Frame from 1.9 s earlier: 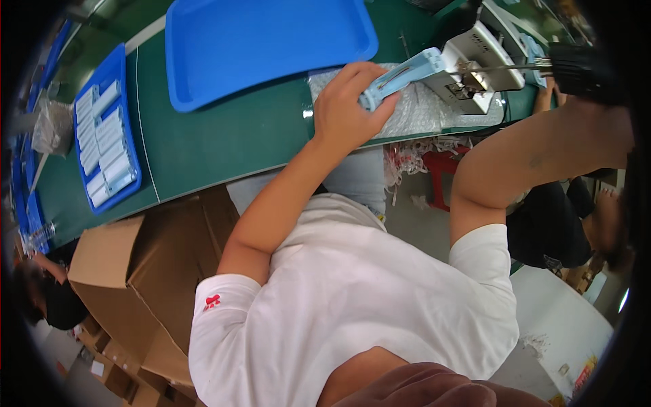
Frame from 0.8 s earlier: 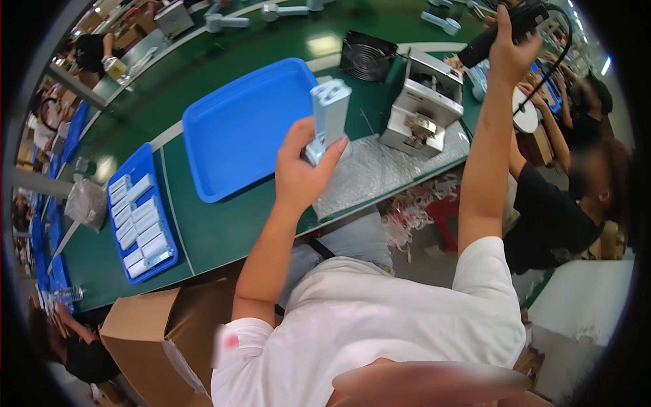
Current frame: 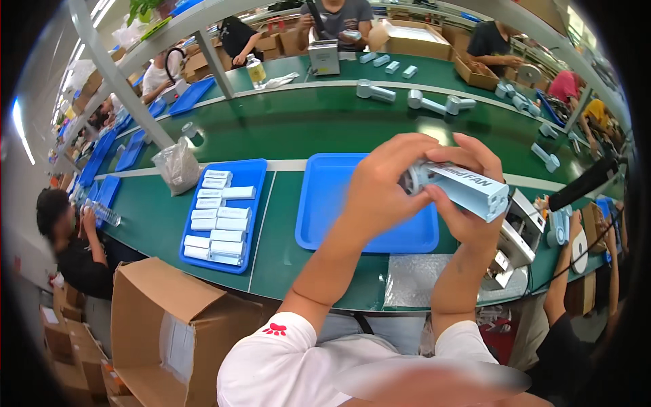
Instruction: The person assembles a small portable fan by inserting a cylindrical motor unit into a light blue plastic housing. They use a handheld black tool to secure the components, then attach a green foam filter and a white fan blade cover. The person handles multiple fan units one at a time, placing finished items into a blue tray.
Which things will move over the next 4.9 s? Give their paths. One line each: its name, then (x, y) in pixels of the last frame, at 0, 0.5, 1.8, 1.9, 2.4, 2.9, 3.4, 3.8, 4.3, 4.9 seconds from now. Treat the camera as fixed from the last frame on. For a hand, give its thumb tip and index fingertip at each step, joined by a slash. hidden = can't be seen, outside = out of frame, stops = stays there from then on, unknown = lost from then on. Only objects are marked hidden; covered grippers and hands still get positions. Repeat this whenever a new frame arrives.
light blue cylindrical fan motor unit: (412, 178) (413, 162) (263, 158) (240, 163) (236, 146) (346, 129) (393, 191) (362, 153) (390, 182) (310, 127)
light blue fan handle housing: (463, 188) (476, 177) (474, 146) (442, 145) hidden hidden hidden hidden hidden hidden
light blue fan handle housing: (238, 192) (238, 192) (238, 192) (238, 192) (238, 192) (238, 192) (238, 192) (236, 190) (246, 186) (382, 166)
left hand: (430, 186)/(437, 148) (437, 192)/(428, 126) (235, 167)/(215, 124) (205, 177)/(199, 136) (216, 142)/(214, 126) (385, 162)/(320, 99) (421, 248)/(374, 153) (389, 173)/(345, 121) (415, 224)/(377, 150) (307, 126)/(281, 99)
right hand: (425, 189)/(457, 131) (438, 173)/(471, 146) (489, 140)/(472, 112) (448, 144)/(453, 113) unknown

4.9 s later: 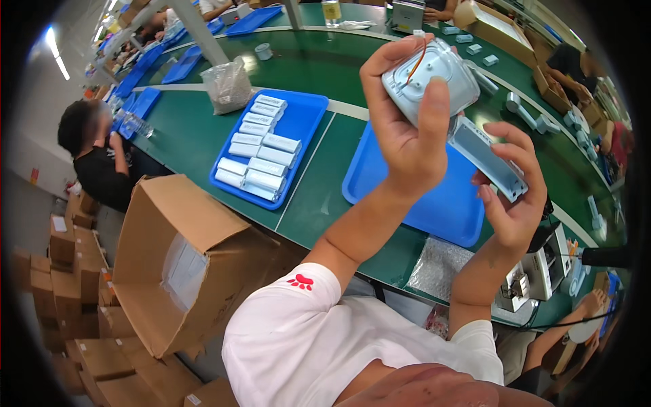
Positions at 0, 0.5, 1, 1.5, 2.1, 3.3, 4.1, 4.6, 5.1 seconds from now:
light blue cylindrical fan motor unit: (431, 83) (466, 99) (445, 88) (422, 72) (418, 69) (424, 74) (474, 107) (481, 125) (486, 146)
light blue fan handle housing: (487, 158) (573, 161) (604, 155) (548, 154) (554, 160) (531, 158) (578, 173) (584, 189) (569, 183)
left hand: (431, 81)/(403, 39) (465, 89)/(443, 51) (443, 74)/(420, 42) (410, 53)/(397, 36) (403, 48)/(397, 39) (413, 46)/(409, 38) (493, 125)/(477, 65) (494, 147)/(493, 82) (496, 183)/(513, 105)
right hand: (487, 184)/(494, 144) (507, 159)/(527, 107) (482, 166)/(515, 107) (499, 136)/(487, 176) (476, 145)/(476, 166) (475, 142)/(473, 138) (552, 186)/(601, 152) (557, 196)/(612, 189) (530, 192)/(592, 150)

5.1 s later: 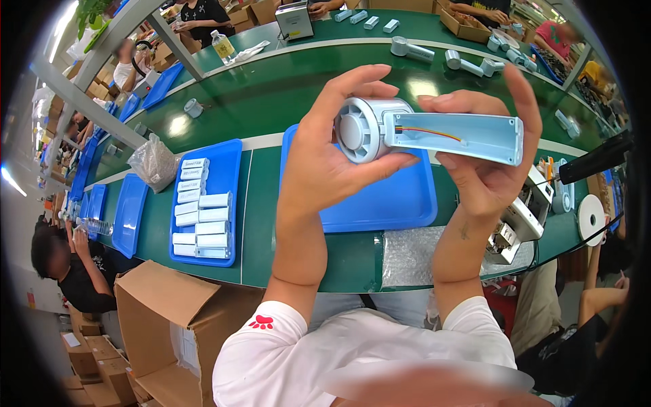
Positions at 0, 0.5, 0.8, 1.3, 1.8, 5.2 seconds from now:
light blue cylindrical fan motor unit: (370, 128) (363, 132) (370, 138) (360, 118) (359, 118) (432, 261)
light blue fan handle housing: (454, 136) (453, 150) (455, 149) (428, 160) (412, 144) (466, 252)
left hand: (403, 160)/(381, 67) (405, 167)/(383, 74) (408, 170)/(401, 94) (404, 133)/(374, 69) (396, 122)/(380, 89) (450, 264)/(445, 247)
right hand: (437, 156)/(502, 60) (420, 160)/(436, 84) (431, 156)/(441, 103) (379, 179)/(409, 115) (374, 155)/(400, 106) unknown

